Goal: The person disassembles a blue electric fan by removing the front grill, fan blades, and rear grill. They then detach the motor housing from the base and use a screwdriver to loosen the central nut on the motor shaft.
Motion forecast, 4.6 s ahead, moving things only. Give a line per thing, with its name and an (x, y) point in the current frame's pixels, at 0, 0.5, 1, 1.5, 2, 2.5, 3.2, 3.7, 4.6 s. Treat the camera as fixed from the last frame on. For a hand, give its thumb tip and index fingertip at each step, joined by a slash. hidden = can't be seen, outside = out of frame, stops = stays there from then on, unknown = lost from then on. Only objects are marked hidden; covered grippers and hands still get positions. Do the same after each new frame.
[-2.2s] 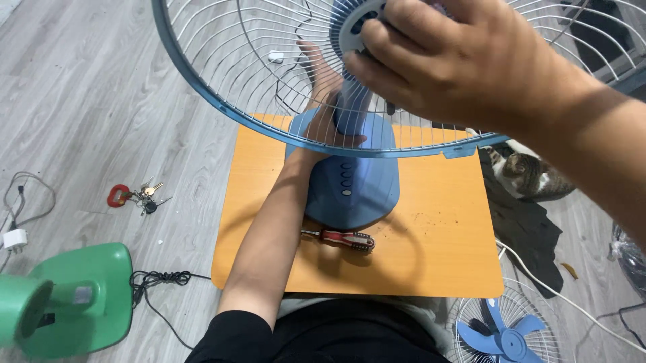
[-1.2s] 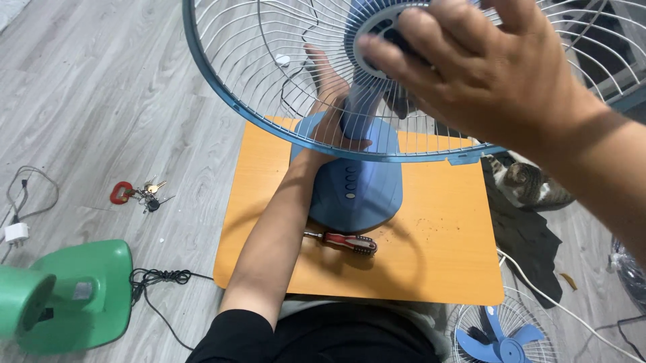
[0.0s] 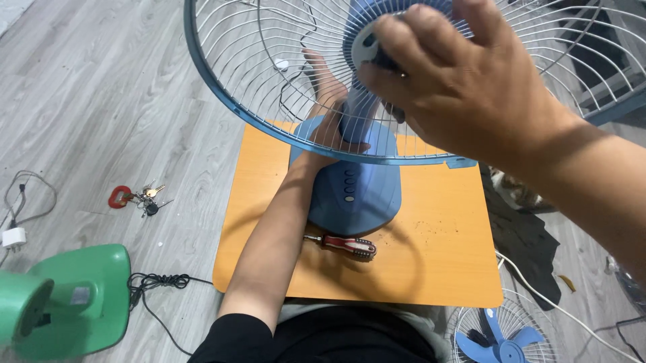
blue fan body with motor and base: (357, 120) (355, 122) (356, 121) (357, 121) (357, 122) (356, 122) (353, 122) (356, 123) (370, 128)
black grill lock nut: hidden hidden hidden hidden hidden hidden (400, 61) (400, 68) (474, 205)
left hand: (370, 151)/(355, 97) (374, 153)/(358, 96) (367, 133)/(314, 66) (374, 152)/(358, 99) (372, 153)/(357, 102) (372, 152)/(358, 101) (364, 158)/(361, 100) (369, 156)/(358, 101) (374, 154)/(359, 97)
right hand: (393, 61)/(372, 51) (391, 42)/(381, 30) (408, 71)/(387, 72) (398, 51)/(376, 44) (403, 36)/(391, 30) (413, 61)/(368, 52) (414, 53)/(359, 68) (407, 68)/(390, 70) (480, 220)/(465, 198)

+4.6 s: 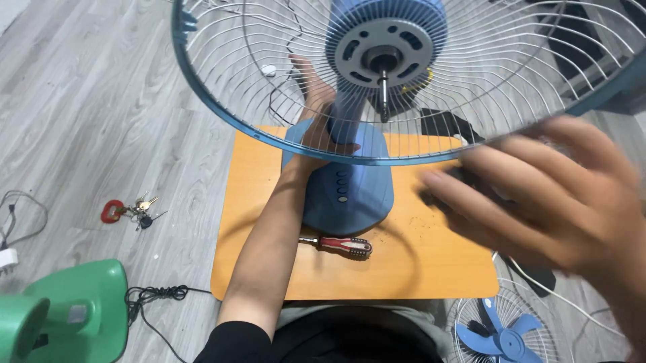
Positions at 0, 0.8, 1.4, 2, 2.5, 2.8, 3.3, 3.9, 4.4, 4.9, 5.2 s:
blue fan body with motor and base: (346, 119) (365, 138) stops
wire rear grill with blue rim: (384, 52) (384, 52) (384, 57) (398, 61) (384, 60) (392, 61) (384, 69) (393, 86) (391, 75) (390, 67) (384, 64)
black grill lock nut: (449, 188) (507, 345) (500, 334) hidden hidden hidden hidden hidden hidden hidden hidden
left hand: (359, 150)/(340, 95) (165, 114)/(163, 50) (210, 122)/(230, 67) (207, 113)/(230, 64) (175, 125)/(209, 65) (162, 127)/(210, 73) (157, 140)/(217, 76) (177, 171)/(245, 103) (205, 152)/(237, 72) (188, 134)/(227, 63) (187, 131)/(215, 69)
right hand: (456, 202)/(440, 181) (497, 350)/(509, 343) (489, 335)/(509, 327) (580, 222)/(616, 204) (501, 142)/(512, 110) (546, 140)/(584, 115) (542, 154)/(591, 137) (560, 177)/(600, 160) (561, 177)/(601, 158) (534, 189)/(603, 151) (518, 173)/(583, 154)

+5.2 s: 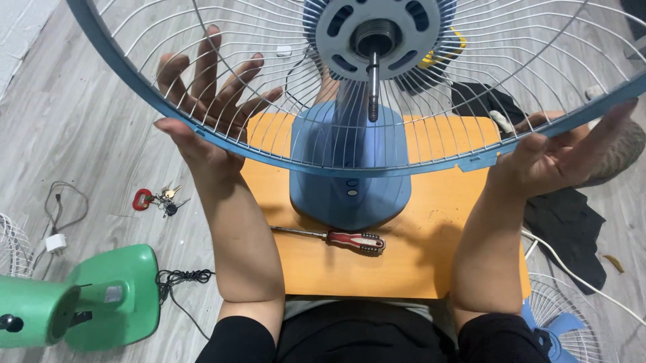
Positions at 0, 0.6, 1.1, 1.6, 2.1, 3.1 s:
wire rear grill with blue rim: (378, 32) (373, 30) (375, 28) (372, 26) (370, 27) (380, 52)
left hand: (157, 127)/(177, 59) (167, 133)/(190, 56) (167, 128)/(186, 53) (162, 125)/(179, 39) (164, 128)/(207, 43) (155, 139)/(203, 59)
right hand: (537, 145)/(617, 118) (520, 113)/(597, 111) (519, 104)/(597, 111) (512, 112)/(594, 112) (515, 112)/(588, 108) (533, 143)/(615, 144)

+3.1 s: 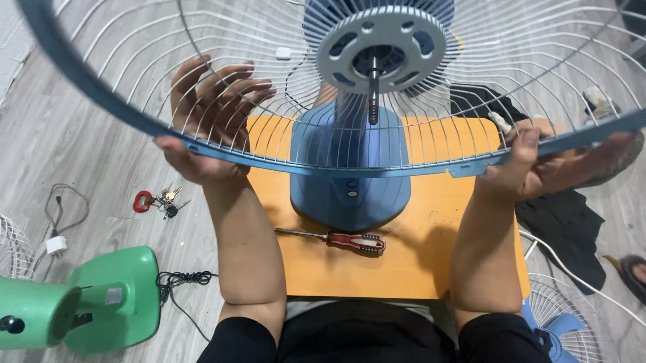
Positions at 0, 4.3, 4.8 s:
wire rear grill with blue rim: (382, 52) (577, 296) (577, 296)
right hand: (536, 143)/(621, 146) (466, 282)/(478, 267) (483, 277)/(496, 275)

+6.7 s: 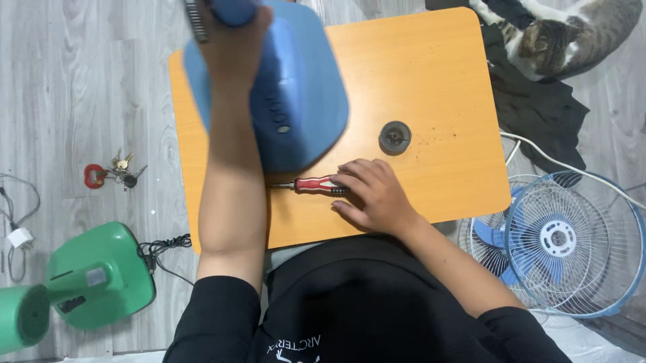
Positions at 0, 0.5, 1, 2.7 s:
blue fan body with motor and base: (247, 40) (56, 65) (114, 61) (125, 107)
red-handled screwdriver: (308, 186) (306, 189) (308, 191) (298, 198)
left hand: (263, 12)/outside (83, 39)/outside (134, 87)/(98, 28) (154, 142)/(120, 74)
right hand: (334, 202)/(335, 175) (335, 200)/(330, 176) (335, 205)/(332, 179) (317, 217)/(319, 184)

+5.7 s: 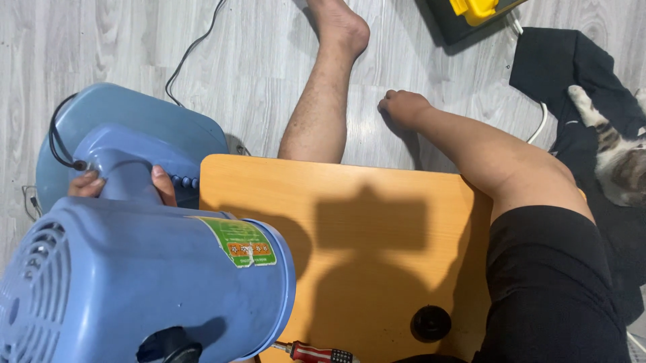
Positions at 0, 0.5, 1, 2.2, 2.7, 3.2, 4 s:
blue fan body with motor and base: hidden hidden (114, 261) (171, 328) (194, 328) (204, 311) (212, 284)
small metal pin: hidden (395, 80) (554, 318) hidden hidden outside outside
right hand: (395, 115)/(385, 107) (402, 78)/(401, 77) (574, 349)/(574, 339) (382, 297)/outside outside (359, 356)/(442, 302) (355, 327)/(427, 265)

